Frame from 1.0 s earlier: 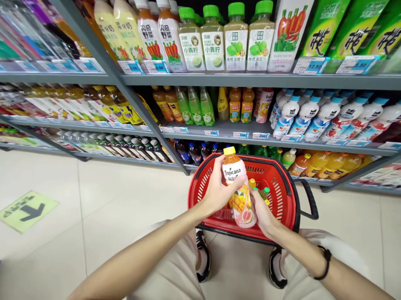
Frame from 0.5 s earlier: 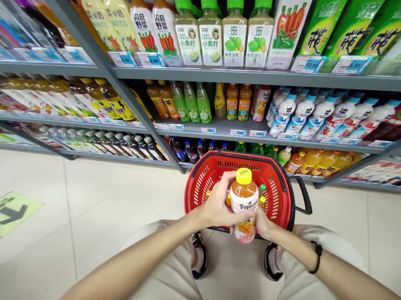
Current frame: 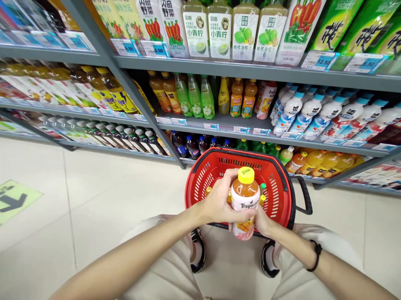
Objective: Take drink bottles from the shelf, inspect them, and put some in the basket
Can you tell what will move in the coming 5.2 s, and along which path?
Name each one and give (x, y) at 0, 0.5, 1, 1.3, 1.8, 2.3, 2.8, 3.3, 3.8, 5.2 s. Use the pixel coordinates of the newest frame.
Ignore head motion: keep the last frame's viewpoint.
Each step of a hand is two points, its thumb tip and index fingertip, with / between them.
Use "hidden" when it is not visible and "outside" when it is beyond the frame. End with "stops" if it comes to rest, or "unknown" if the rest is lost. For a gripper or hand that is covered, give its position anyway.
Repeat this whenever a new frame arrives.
Tropicana juice bottle with yellow cap: (245, 205) (238, 183) (232, 168) (235, 169) (230, 170) (227, 172) (232, 173) (225, 174) (231, 175) (227, 169)
left hand: (254, 214)/(245, 176) (236, 165)/(227, 154) (220, 149)/(221, 148) (223, 151)/(221, 152) (220, 151)/(217, 143) (220, 153)/(218, 144) (223, 156)/(221, 147) (218, 156)/(217, 146) (222, 160)/(221, 151) (223, 155)/(220, 144)

